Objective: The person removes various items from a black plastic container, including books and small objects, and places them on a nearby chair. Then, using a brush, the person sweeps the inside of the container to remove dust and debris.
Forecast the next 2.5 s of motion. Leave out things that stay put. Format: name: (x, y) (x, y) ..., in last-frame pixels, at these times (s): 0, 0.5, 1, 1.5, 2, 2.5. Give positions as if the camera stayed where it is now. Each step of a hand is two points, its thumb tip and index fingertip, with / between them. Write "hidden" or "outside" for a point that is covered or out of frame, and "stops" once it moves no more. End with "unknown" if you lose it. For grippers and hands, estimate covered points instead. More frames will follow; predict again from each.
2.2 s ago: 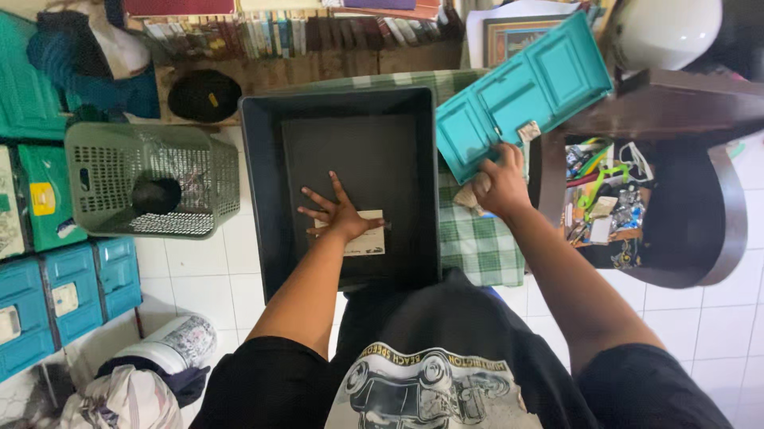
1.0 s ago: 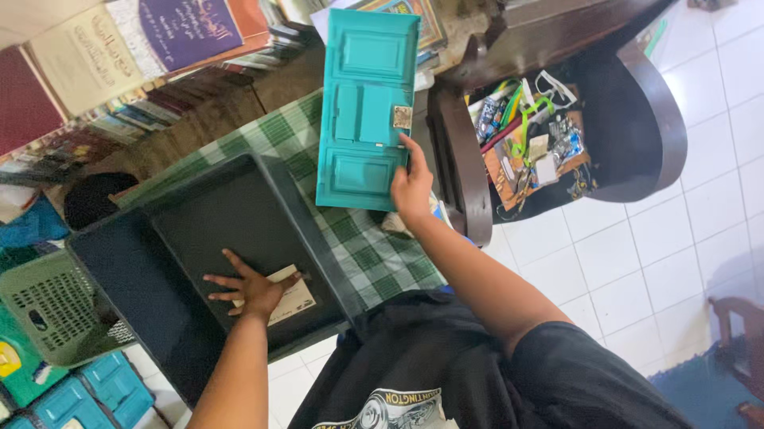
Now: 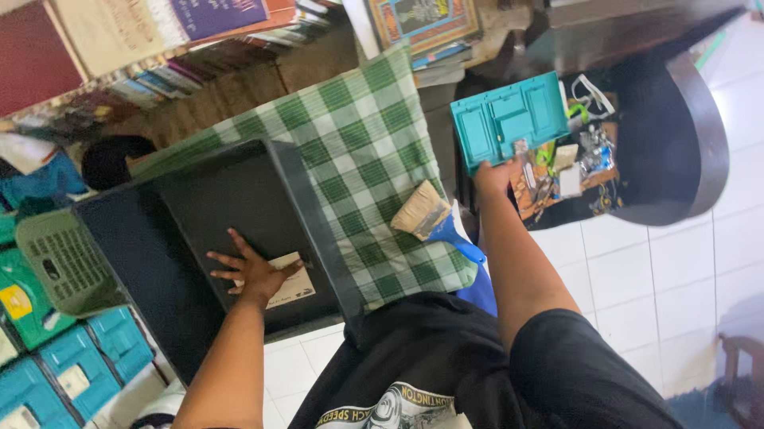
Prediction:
black plastic container: (221, 256) (217, 261) (217, 265) (225, 263) (242, 262) (255, 256)
teal plastic door panel: (511, 122) (514, 129) (503, 131) (471, 131) (269, 53) (276, 53)
right hand: (486, 161)/(520, 148) (465, 154)/(489, 149) (439, 163)/(455, 156) (469, 172)/(476, 170) (294, 94)/(316, 76) (300, 35)/(300, 30)

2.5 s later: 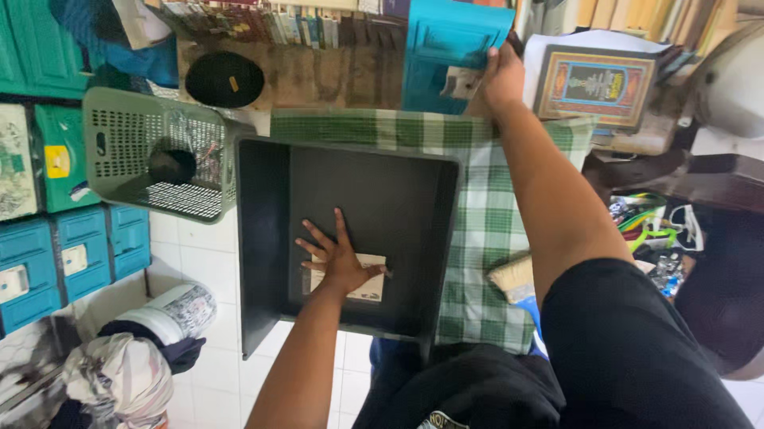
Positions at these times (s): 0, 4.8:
teal plastic door panel: (454, 57) (475, 66)
right hand: (489, 52)/(489, 46) outside

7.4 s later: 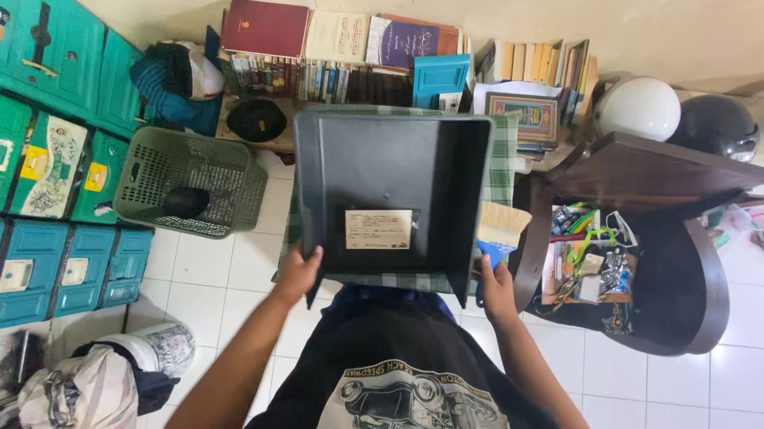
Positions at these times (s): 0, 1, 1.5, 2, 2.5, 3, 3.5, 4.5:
black plastic container: (392, 197) (429, 163) (432, 151) (445, 156) (449, 150) (446, 133) (456, 143) (444, 140)
blue-handled paintbrush: (498, 238) (570, 191) (543, 201) (423, 227) (406, 164) (383, 186) (391, 196) hidden
left hand: (320, 248)/(316, 240) (355, 245)/(348, 211) (385, 180)/(408, 137) (380, 153)/(397, 131) (412, 145)/(431, 112) (412, 124)/(433, 88) (408, 141)/(442, 110) (398, 140)/(419, 110)
right hand: (489, 257)/(481, 255) (516, 205)/(542, 195) (502, 219)/(527, 207) (432, 259)/(438, 246) (414, 192)/(414, 160) (404, 217)/(387, 189) (408, 231)/(401, 199) (390, 207)/(382, 164)

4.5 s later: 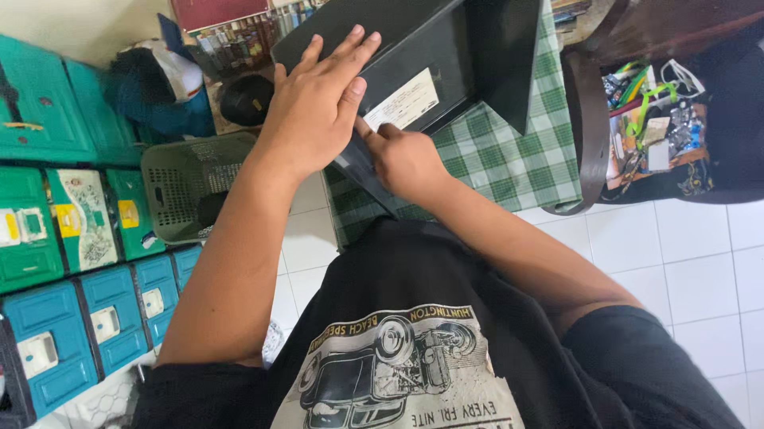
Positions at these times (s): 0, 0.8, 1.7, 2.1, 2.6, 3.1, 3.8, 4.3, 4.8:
black plastic container: (412, 66) (389, 72) (403, 60) (385, 54) (395, 38) (411, 50) (410, 37) (414, 36) (434, 43)
blue-handled paintbrush: hidden (352, 143) (371, 147) (376, 160) (383, 163) (400, 141) (423, 111) (405, 119) (411, 132)
left hand: (358, 82)/(372, 38) (328, 83)/(344, 41) (354, 97)/(367, 50) (334, 97)/(342, 30) (364, 100)/(367, 50) (386, 151)/(396, 92) (391, 137)/(397, 80) (386, 131)/(399, 76) (386, 132)/(414, 77)
right hand: (383, 162)/(360, 117) (385, 165)/(362, 136) (401, 172)/(378, 147) (412, 180)/(390, 161) (415, 187)/(390, 163) (402, 156)/(390, 153) (438, 105)/(428, 106) (419, 115)/(411, 115) (414, 129)/(409, 126)

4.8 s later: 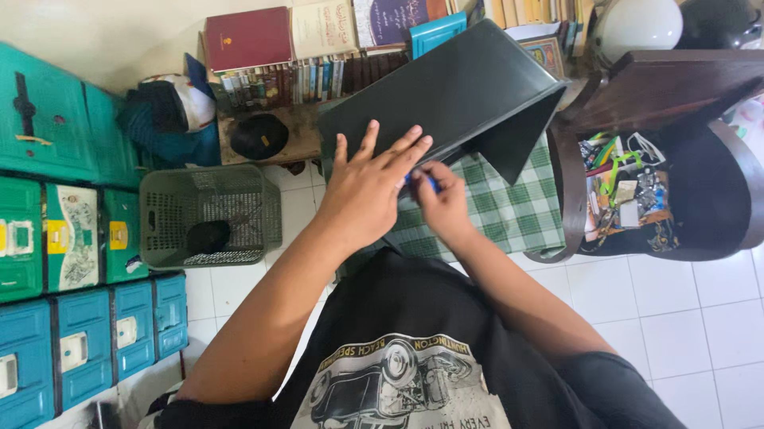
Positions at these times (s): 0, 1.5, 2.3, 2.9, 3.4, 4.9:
black plastic container: (444, 110) (439, 108) (434, 108) (434, 110) (421, 103) (409, 116)
blue-handled paintbrush: (417, 178) hidden (399, 157) (439, 124) (470, 98) (462, 99)
left hand: (398, 179)/(426, 135) (388, 172)/(421, 124) (376, 168)/(412, 120) (390, 178)/(417, 135) (369, 149)/(394, 110) (359, 133)/(375, 103)
right hand: (419, 175)/(415, 173) (454, 133)/(449, 131) (411, 153)/(405, 154) (496, 135)/(509, 103) (481, 139)/(482, 110) (480, 148)/(477, 107)

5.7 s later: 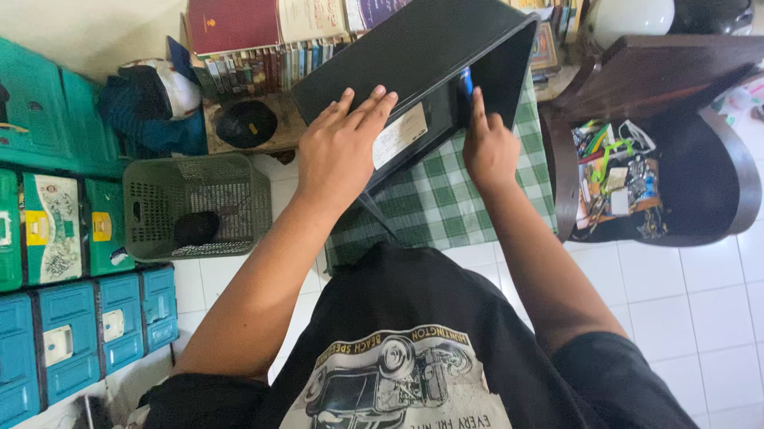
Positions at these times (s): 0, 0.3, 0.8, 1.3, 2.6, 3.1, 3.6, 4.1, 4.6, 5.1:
black plastic container: (418, 86) (418, 88) (429, 89) (421, 83) (438, 86) (428, 85) (427, 85) (421, 86) stops
blue-handled paintbrush: (467, 83) (459, 124) (470, 89) hidden hidden (481, 95) (439, 111) (391, 144) hidden hidden
left hand: (365, 125)/(386, 92) (368, 129)/(391, 93) (380, 131)/(403, 96) (377, 133)/(395, 99) (414, 156)/(417, 122) (395, 147)/(403, 112) (393, 142)/(397, 108) (384, 133)/(388, 100) (397, 140)/(394, 106) (389, 140)/(390, 106)
right hand: (475, 129)/(479, 92) (473, 155)/(472, 129) (483, 136)/(480, 95) (489, 111)/(490, 71) (485, 103)/(474, 95) (492, 106)/(490, 76) (450, 128)/(442, 115) (411, 166)/(400, 156) (405, 180)/(399, 170) (423, 146)/(422, 125)

